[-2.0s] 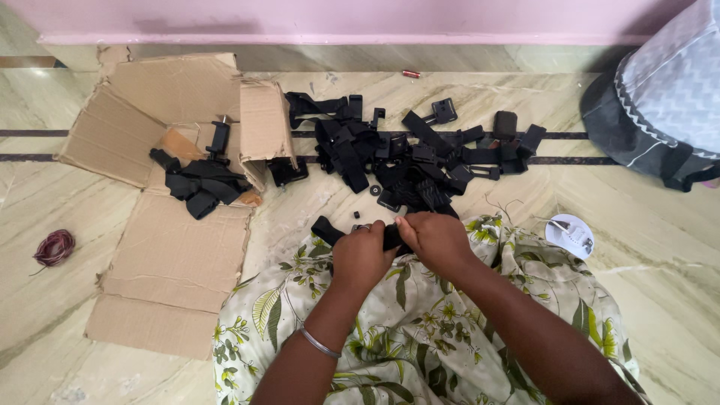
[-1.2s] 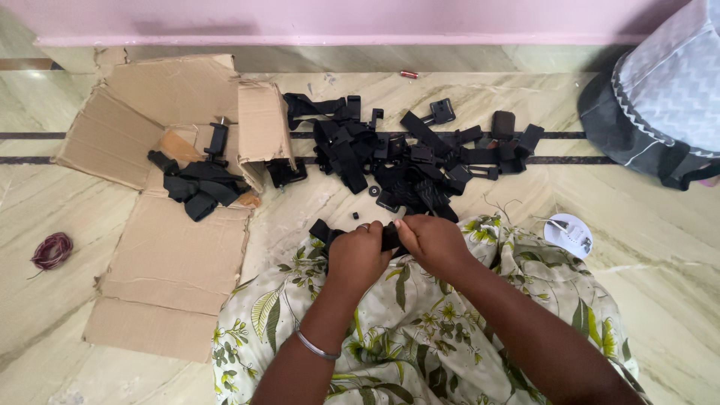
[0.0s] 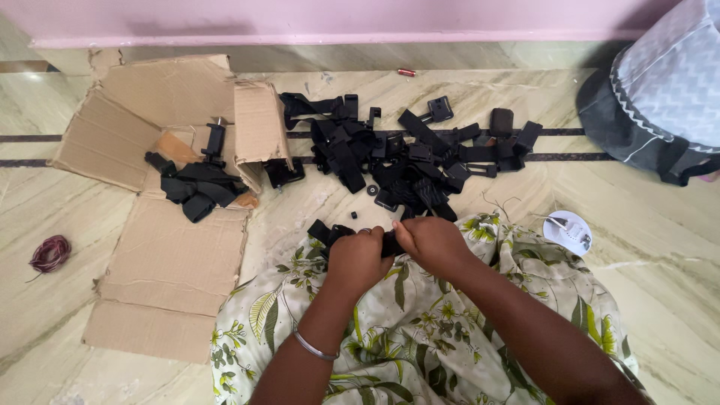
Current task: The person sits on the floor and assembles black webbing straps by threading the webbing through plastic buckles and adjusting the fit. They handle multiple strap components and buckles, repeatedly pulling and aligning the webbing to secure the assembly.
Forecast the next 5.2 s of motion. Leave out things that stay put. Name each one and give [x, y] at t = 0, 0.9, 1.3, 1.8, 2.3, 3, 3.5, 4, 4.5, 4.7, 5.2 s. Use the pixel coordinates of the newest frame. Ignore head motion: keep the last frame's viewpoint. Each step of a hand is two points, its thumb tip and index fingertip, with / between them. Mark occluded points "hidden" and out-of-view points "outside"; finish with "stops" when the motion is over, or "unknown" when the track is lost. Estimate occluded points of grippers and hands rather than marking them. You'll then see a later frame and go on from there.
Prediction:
black webbing strap with plastic mount: [389, 243] [352, 240] [362, 229] [267, 209] [390, 245] [387, 252] [392, 255] [435, 336] [440, 379] [445, 399] [451, 403]
left hand: [389, 256]/[377, 245] [326, 200]/[339, 206] [329, 192]/[344, 193] [218, 207]/[208, 206] [373, 219]/[357, 211] [371, 208]/[366, 195] [383, 210]/[380, 202] [448, 315]/[429, 291] [450, 399]/[425, 350] outside/[422, 347] [461, 401]/[450, 391]
right hand: [395, 226]/[408, 240] [357, 300]/[359, 229] [369, 289]/[365, 227] [410, 243]/[408, 201] [394, 260]/[404, 235] [390, 290]/[392, 279] [392, 292]/[400, 284] [428, 328]/[416, 320] [443, 367]/[431, 363] [453, 390]/[441, 367] [456, 383]/[437, 366]

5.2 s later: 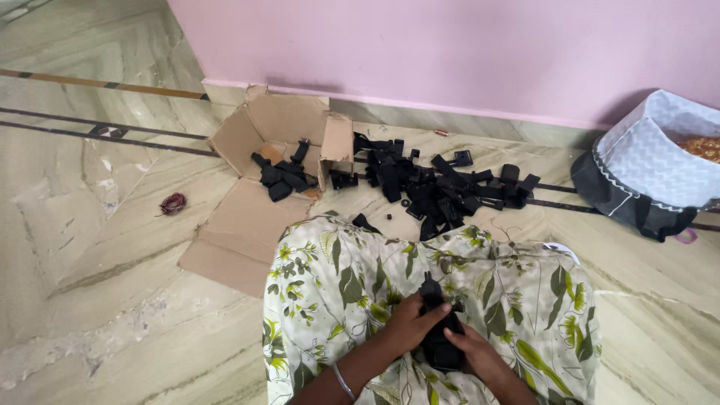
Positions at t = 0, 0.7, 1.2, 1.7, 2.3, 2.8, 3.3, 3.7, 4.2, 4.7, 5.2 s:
black webbing strap with plastic mount: [441, 335] [417, 309] [416, 304] [416, 309] [406, 320] [408, 301] [422, 224] [414, 222] [424, 246] stops
left hand: [447, 309]/[441, 312] [407, 296]/[406, 302] [404, 295]/[403, 294] [406, 295]/[406, 301] [399, 315]/[401, 308] [420, 295]/[420, 290] [423, 198]/[416, 197] [413, 200]/[411, 197] [432, 234]/[431, 228] [416, 215]/[422, 222] [421, 216]/[427, 229]
right hand: [447, 332]/[435, 327] [415, 242]/[422, 238] [425, 245]/[434, 241] [443, 249]/[457, 258] [445, 263]/[463, 263] [426, 250]/[432, 245] [424, 223]/[422, 213] [420, 221]/[418, 225] [426, 238]/[425, 248] [429, 237]/[427, 247] [430, 258]/[438, 261]

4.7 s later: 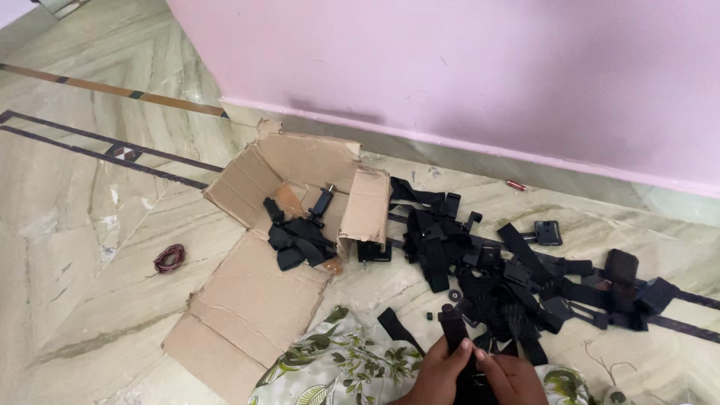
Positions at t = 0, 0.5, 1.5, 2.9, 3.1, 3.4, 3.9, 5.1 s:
black webbing strap with plastic mount: [468, 369] [466, 366] [478, 384] [461, 376] [460, 379] [468, 382] [464, 377] [464, 372]
left hand: [465, 339]/[473, 347] [472, 339]/[480, 362] [484, 373]/[479, 399] [452, 327]/[465, 343] [452, 324]/[456, 346] [457, 331]/[461, 346] [453, 329]/[455, 345] [451, 328]/[455, 341]
right hand: [483, 358]/[478, 368] [481, 377]/[492, 382] outside/[499, 404] [474, 378]/[480, 363] [477, 379]/[482, 361] [495, 366]/[499, 373] [493, 367]/[496, 356] [495, 377]/[497, 349]

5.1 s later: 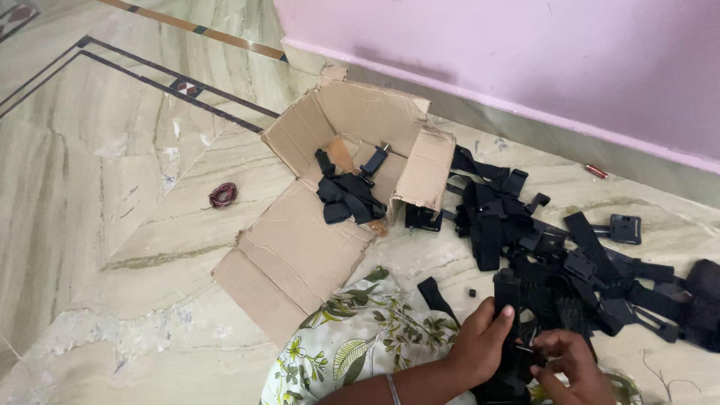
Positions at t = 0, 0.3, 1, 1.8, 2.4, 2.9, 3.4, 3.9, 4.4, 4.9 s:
black webbing strap with plastic mount: [510, 353] [516, 353] [512, 354] [515, 342] [519, 345] [519, 346] [519, 345] [526, 339] [519, 346] [516, 352]
left hand: [508, 307]/[509, 321] [515, 311]/[504, 327] [514, 306]/[502, 320] [514, 303]/[510, 314] [519, 307]/[509, 321] [519, 307]/[510, 318] [518, 306]/[506, 318] [526, 310]/[506, 316] [534, 324]/[505, 315] [533, 326]/[504, 321]
right hand: [539, 363]/[546, 337] [542, 345]/[538, 355] [543, 338]/[533, 338] [539, 348]/[541, 331] [541, 337]/[537, 346] [543, 335]/[543, 346] [547, 334]/[544, 333] [547, 332]/[545, 329] [536, 333]/[529, 336] [533, 340]/[525, 336]

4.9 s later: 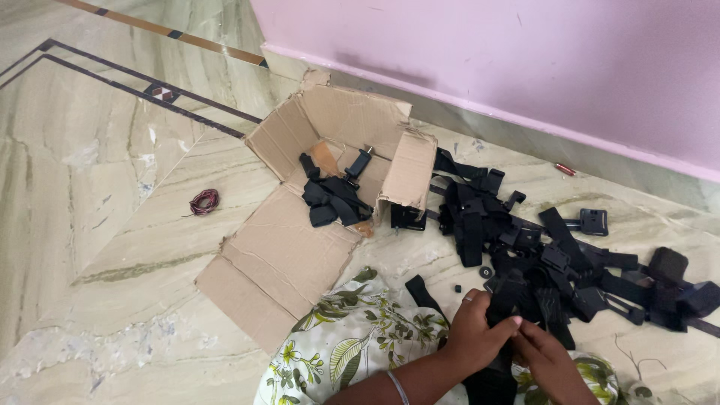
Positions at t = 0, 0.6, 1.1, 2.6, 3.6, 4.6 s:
left hand: [518, 320]/[490, 316] [518, 318]/[492, 309] [518, 318]/[493, 309] [503, 306]/[497, 298] [500, 300]/[500, 300] [494, 298]/[495, 295]

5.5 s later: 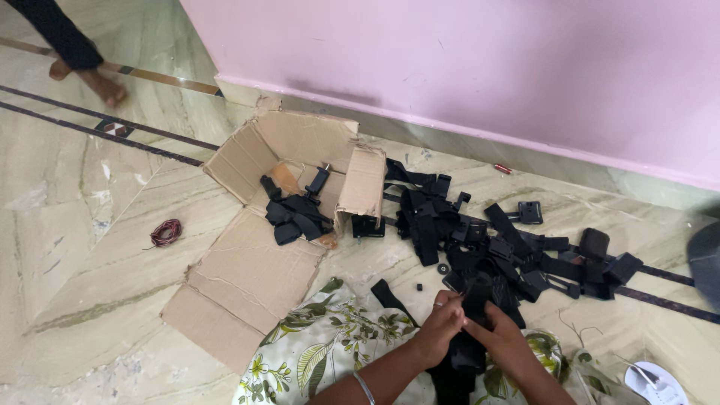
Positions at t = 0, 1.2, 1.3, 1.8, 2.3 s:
left hand: [457, 306]/[462, 322] [469, 311]/[478, 313] [468, 312]/[479, 307] [474, 317]/[476, 307] [266, 305]/[254, 275]
right hand: [465, 321]/[467, 311] [469, 321]/[464, 311] [468, 321]/[464, 312] [467, 319]/[467, 312] [455, 331]/[459, 312]

